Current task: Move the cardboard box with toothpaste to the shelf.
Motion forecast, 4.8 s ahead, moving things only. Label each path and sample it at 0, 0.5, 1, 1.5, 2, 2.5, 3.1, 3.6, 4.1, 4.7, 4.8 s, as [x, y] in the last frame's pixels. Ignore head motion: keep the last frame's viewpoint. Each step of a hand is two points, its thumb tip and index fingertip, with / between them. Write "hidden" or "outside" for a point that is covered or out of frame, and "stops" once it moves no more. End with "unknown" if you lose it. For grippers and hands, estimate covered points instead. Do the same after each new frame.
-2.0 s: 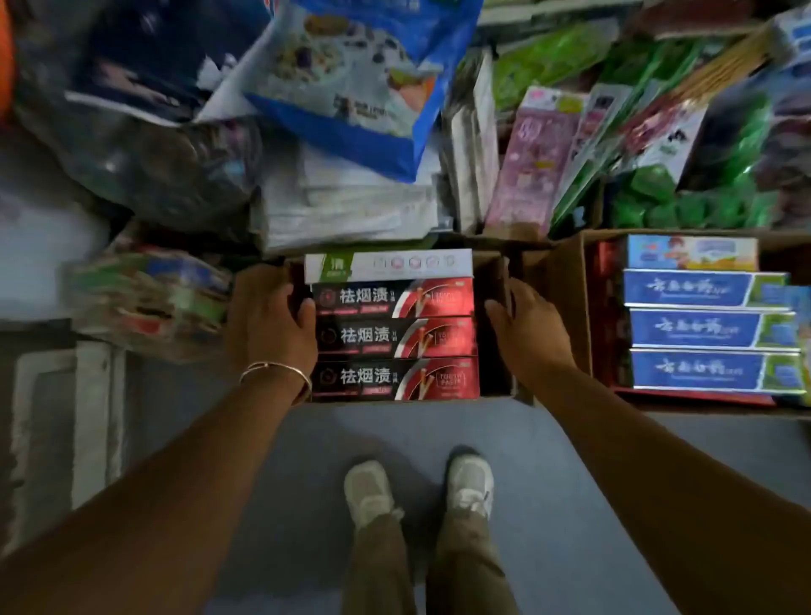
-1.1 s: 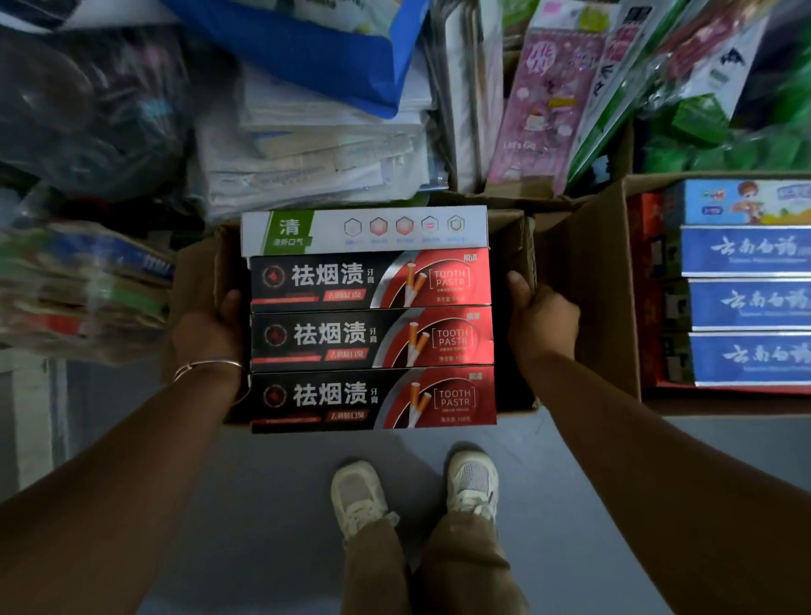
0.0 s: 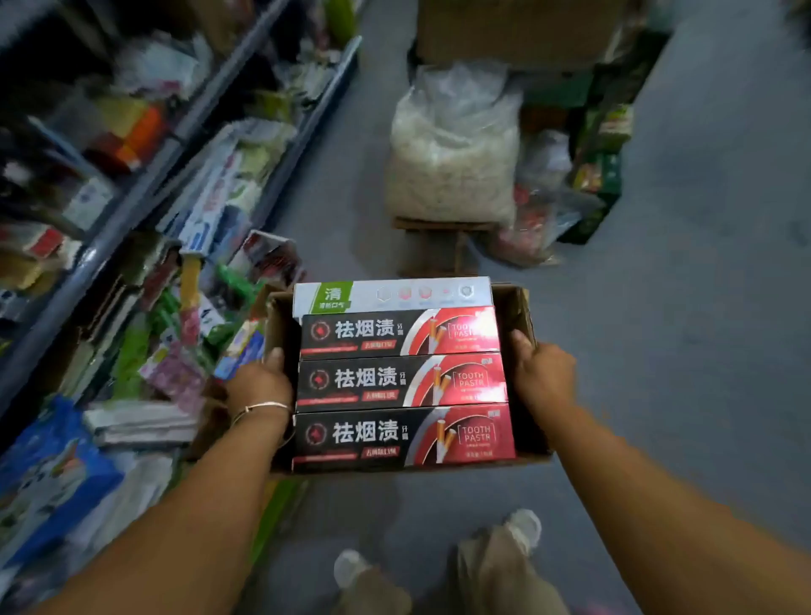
cardboard box of black toothpaste: [403, 378] [768, 313] outside outside outside outside outside outside outside outside outside
black and red toothpaste carton: [399, 332] [801, 262] outside outside outside outside outside outside outside outside outside
black and red toothpaste carton: [402, 380] [773, 305] outside outside outside outside outside outside outside outside outside
left hand: [275, 348]/[264, 372] [731, 191]/[687, 216] outside outside outside unknown
right hand: [518, 327]/[521, 363] outside outside outside unknown

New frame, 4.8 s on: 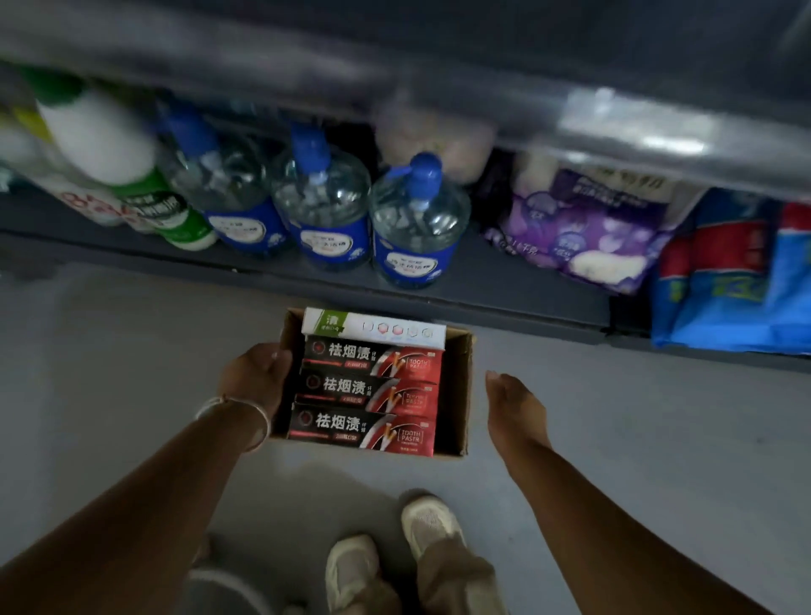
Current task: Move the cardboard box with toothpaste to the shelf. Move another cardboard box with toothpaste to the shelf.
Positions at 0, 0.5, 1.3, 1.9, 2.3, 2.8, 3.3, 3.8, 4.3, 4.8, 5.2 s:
left hand: [285, 352]/[278, 348] [766, 394]/[650, 308] unknown
right hand: [497, 367]/[492, 379] outside unknown

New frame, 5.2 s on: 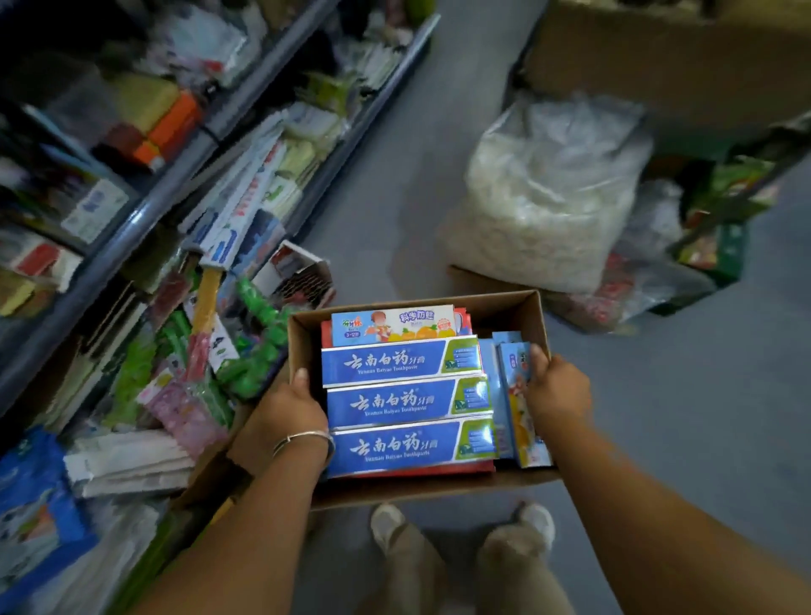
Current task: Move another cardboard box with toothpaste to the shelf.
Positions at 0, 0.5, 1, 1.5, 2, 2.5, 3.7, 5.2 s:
cardboard box of blue toothpaste: [424, 397] outside outside hidden hidden hidden hidden outside
left hand: [296, 362]/[300, 390] outside outside unknown
right hand: [538, 341]/[543, 369] outside outside unknown

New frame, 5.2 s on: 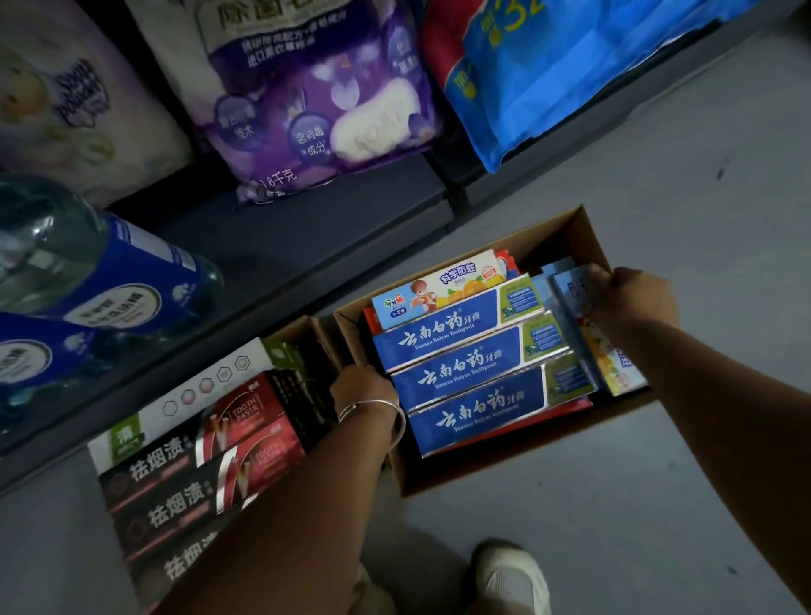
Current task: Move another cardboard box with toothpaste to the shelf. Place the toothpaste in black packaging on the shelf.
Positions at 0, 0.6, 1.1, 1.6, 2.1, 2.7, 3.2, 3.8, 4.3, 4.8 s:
cardboard box of blue toothpaste: [488, 353] [372, 405] [318, 422] [243, 462] [240, 455] [202, 468] stops
black and red toothpaste carton: [193, 439] [193, 439] [193, 439] [193, 439] [193, 439] [193, 439] [193, 439] [193, 439] [193, 439] [48, 488]
left hand: [373, 376]/[362, 383] [252, 439]/[254, 445] [200, 452]/[205, 465] [118, 503]/[123, 516] [124, 511]/[119, 512] outside outside outside outside outside
right hand: [593, 260]/[607, 288] [463, 304]/[481, 328] [401, 322]/[422, 345] [326, 362]/[351, 381] [323, 362]/[346, 372] [81, 463]/[117, 420] outside outside outside outside

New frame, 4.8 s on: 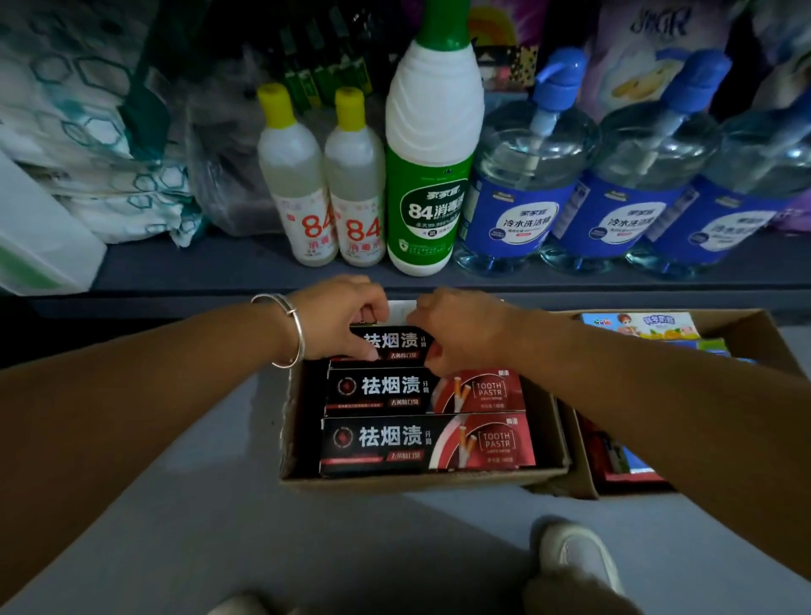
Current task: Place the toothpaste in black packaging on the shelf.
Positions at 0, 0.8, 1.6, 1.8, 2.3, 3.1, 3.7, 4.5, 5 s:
black and red toothpaste carton: [418, 344] [435, 343] [458, 303] [458, 310] [466, 310] [485, 239] hidden outside outside
black and red toothpaste carton: [424, 391] [424, 391] [424, 391] [424, 391] [425, 388] [410, 326] outside outside outside
left hand: [381, 353]/[388, 317] [386, 367]/[395, 310] [395, 419]/[415, 358] [388, 396]/[414, 355] [392, 400]/[411, 355] [350, 349]/[378, 309] unknown
right hand: [419, 361]/[410, 325] [432, 369]/[427, 324] [462, 321]/[468, 285] [461, 329]/[468, 291] [466, 327]/[475, 293] [489, 254]/[494, 234] unknown

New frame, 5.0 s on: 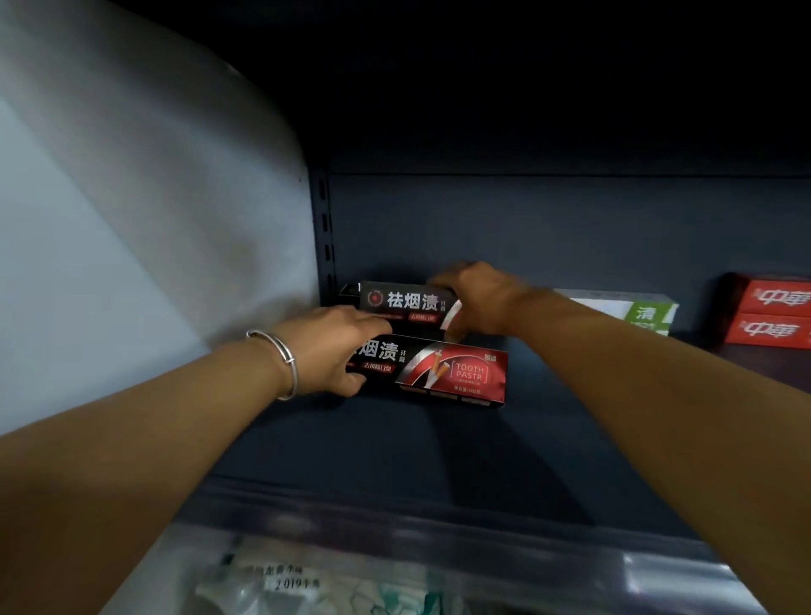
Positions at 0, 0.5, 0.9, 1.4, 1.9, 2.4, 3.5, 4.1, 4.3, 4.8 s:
black and red toothpaste carton: [437, 308] [418, 325] [402, 320] [403, 321] [402, 319] [395, 314] [391, 317] stops
black and red toothpaste carton: [416, 368] [410, 364] [395, 360] [395, 360] [397, 361] [395, 360] [395, 359] [387, 354] [381, 350] [379, 344]
left hand: [370, 371]/[398, 324] [368, 370]/[393, 323] [355, 367]/[380, 322] [355, 369]/[379, 321] [357, 368]/[381, 318] [356, 368]/[379, 324] [355, 370]/[380, 319] [351, 368]/[363, 325] [327, 353]/[356, 347] [334, 363]/[371, 364]
right hand: [446, 341]/[426, 286] [425, 329]/[409, 297] [403, 322]/[387, 293] [402, 329]/[380, 293] [398, 336]/[391, 280] [389, 337]/[384, 294] [387, 332]/[375, 299] [387, 351]/[366, 329] [387, 346]/[367, 313] [387, 339]/[370, 311]

